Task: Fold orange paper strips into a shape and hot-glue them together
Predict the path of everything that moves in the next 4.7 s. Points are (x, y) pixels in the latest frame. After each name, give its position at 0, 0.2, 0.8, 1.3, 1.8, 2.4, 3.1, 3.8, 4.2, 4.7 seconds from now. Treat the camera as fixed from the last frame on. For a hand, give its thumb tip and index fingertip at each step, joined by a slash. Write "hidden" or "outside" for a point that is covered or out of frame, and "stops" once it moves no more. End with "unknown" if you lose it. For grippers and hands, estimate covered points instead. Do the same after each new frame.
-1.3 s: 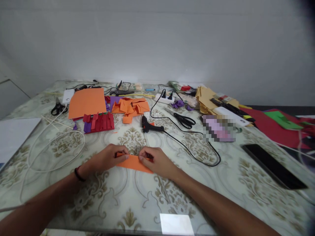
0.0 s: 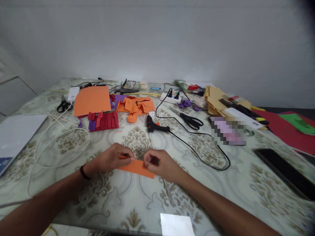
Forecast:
orange paper strip: (137, 167) (132, 163) (136, 161) (138, 168) (139, 168) (140, 160) (139, 147) (138, 145) (139, 142) (140, 142)
left hand: (133, 159)/(132, 164) (129, 154)/(125, 158) (132, 152)/(129, 158) (136, 161)/(137, 163) (135, 164)/(137, 166) (129, 153)/(128, 155) (125, 140)/(124, 142) (130, 155)/(133, 136) (128, 146)/(130, 135) (129, 145)/(132, 137)
right hand: (147, 165)/(146, 165) (147, 162)/(148, 162) (150, 148)/(147, 153) (142, 163)/(144, 165) (144, 166)/(144, 168) (149, 155)/(149, 158) (146, 154)/(141, 137) (146, 155)/(143, 137) (149, 150)/(146, 136) (152, 145)/(146, 136)

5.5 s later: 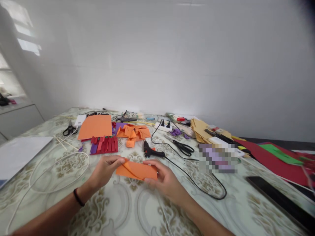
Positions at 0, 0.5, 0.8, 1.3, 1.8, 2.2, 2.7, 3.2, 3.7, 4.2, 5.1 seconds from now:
orange paper strip: (137, 170) (142, 174) (141, 172) (140, 170) (139, 171) (139, 175) (139, 175) (139, 176) (141, 178) (137, 175) (139, 179)
black hot glue gun: (153, 152) (153, 152) (153, 152) (153, 152) (153, 152) (152, 152) (164, 154) (170, 157) stops
left hand: (126, 159)/(128, 164) (134, 168)/(135, 165) (134, 178)/(135, 158) (132, 172)/(133, 159) (133, 171)/(134, 164) (133, 174)/(134, 165) (133, 177)/(134, 168) (135, 177)/(135, 168) (137, 179)/(137, 165) (136, 178)/(136, 161) (136, 178)/(136, 156)
right hand: (145, 179)/(143, 164) (145, 174)/(143, 167) (145, 185)/(143, 167) (146, 179)/(143, 168) (145, 181)/(142, 170) (153, 155)/(151, 148) (167, 159)/(163, 152) (153, 170)/(150, 161) (143, 190)/(142, 170) (143, 187)/(140, 174) (144, 186)/(140, 174)

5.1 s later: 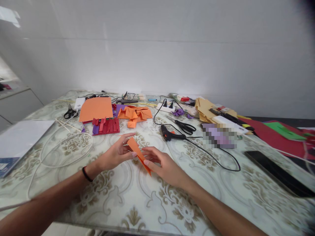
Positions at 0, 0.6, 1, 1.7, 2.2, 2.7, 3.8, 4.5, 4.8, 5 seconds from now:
orange paper strip: (139, 155) (143, 156) (141, 161) (143, 159) (143, 156) (143, 160) (141, 159) (140, 152) stops
left hand: (136, 153)/(136, 135) (134, 151)/(134, 147) (136, 157)/(137, 157) (133, 152)/(141, 148) (130, 148)/(138, 150) (135, 154)/(138, 155) (136, 155)/(140, 151) (134, 150)/(135, 147) (134, 150)/(135, 148) (134, 150)/(135, 145)
right hand: (144, 161)/(141, 150) (151, 153)/(148, 156) (147, 158)/(146, 161) (153, 155)/(147, 152) (156, 154)/(151, 155) (149, 155)/(145, 153) (150, 156)/(146, 152) (150, 152)/(147, 147) (150, 151)/(147, 141) (150, 151)/(148, 144)

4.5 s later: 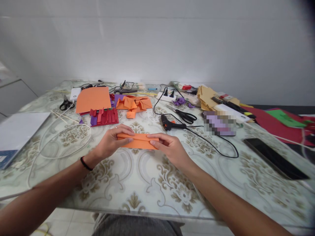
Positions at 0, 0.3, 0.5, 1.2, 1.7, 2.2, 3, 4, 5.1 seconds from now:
orange paper strip: (139, 142) (139, 141) (139, 141) (139, 139) (140, 136) (140, 135) (138, 140) (140, 142) (142, 153)
left hand: (133, 140)/(134, 137) (133, 140)/(134, 137) (133, 139)/(134, 135) (133, 136)/(132, 132) (129, 130)/(126, 121) (126, 126)/(122, 123) (132, 134)/(129, 125) (134, 141)/(133, 135) (141, 156)/(137, 156)
right hand: (149, 142)/(146, 137) (150, 141)/(146, 131) (150, 141)/(147, 133) (150, 141)/(148, 133) (152, 137)/(150, 131) (151, 139)/(150, 132) (149, 142)/(146, 135) (150, 140)/(149, 132) (146, 154)/(145, 153)

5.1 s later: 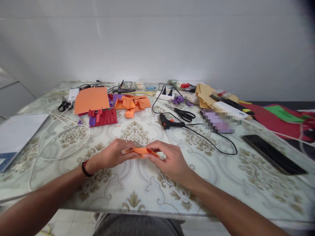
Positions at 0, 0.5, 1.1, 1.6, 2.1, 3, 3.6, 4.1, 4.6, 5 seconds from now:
orange paper strip: (141, 152) (140, 154) (134, 161) (134, 158) (143, 142) (141, 151) (143, 136) (141, 145) (142, 151) (141, 155)
left hand: (139, 155)/(136, 155) (140, 157)/(134, 159) (141, 155)/(133, 160) (140, 154)/(127, 156) (138, 149)/(130, 151) (139, 150)/(129, 156) (134, 139)/(127, 146) (131, 146)/(127, 150) (134, 145)/(128, 152) (136, 150)/(130, 154)
right hand: (144, 154)/(144, 152) (143, 150)/(153, 158) (140, 152)/(142, 157) (145, 143)/(151, 150) (155, 131)/(160, 138) (142, 147)/(144, 151) (160, 129)/(162, 134) (150, 140)/(150, 135) (146, 146)/(146, 153) (143, 149)/(142, 155)

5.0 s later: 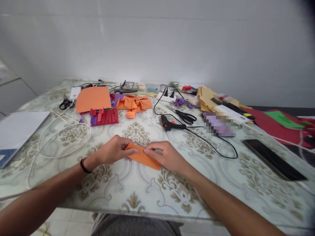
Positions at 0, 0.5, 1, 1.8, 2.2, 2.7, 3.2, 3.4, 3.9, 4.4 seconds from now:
orange paper strip: (143, 156) (142, 160) (141, 158) (140, 159) (140, 160) (137, 149) (137, 151) (139, 156) (139, 152) (139, 148)
left hand: (137, 151)/(131, 155) (139, 151)/(135, 158) (136, 148)/(132, 155) (138, 152)/(138, 156) (139, 153)/(139, 157) (135, 142)/(135, 140) (138, 145)/(136, 144) (138, 150)/(139, 147) (135, 145)/(136, 147) (133, 140)/(134, 138)
right hand: (144, 150)/(144, 156) (142, 153)/(142, 160) (144, 152)/(143, 159) (144, 153)/(144, 156) (145, 155)/(146, 158) (144, 152)/(142, 141) (145, 149)/(140, 145) (145, 147)/(141, 148) (146, 145)/(143, 147) (148, 142)/(145, 142)

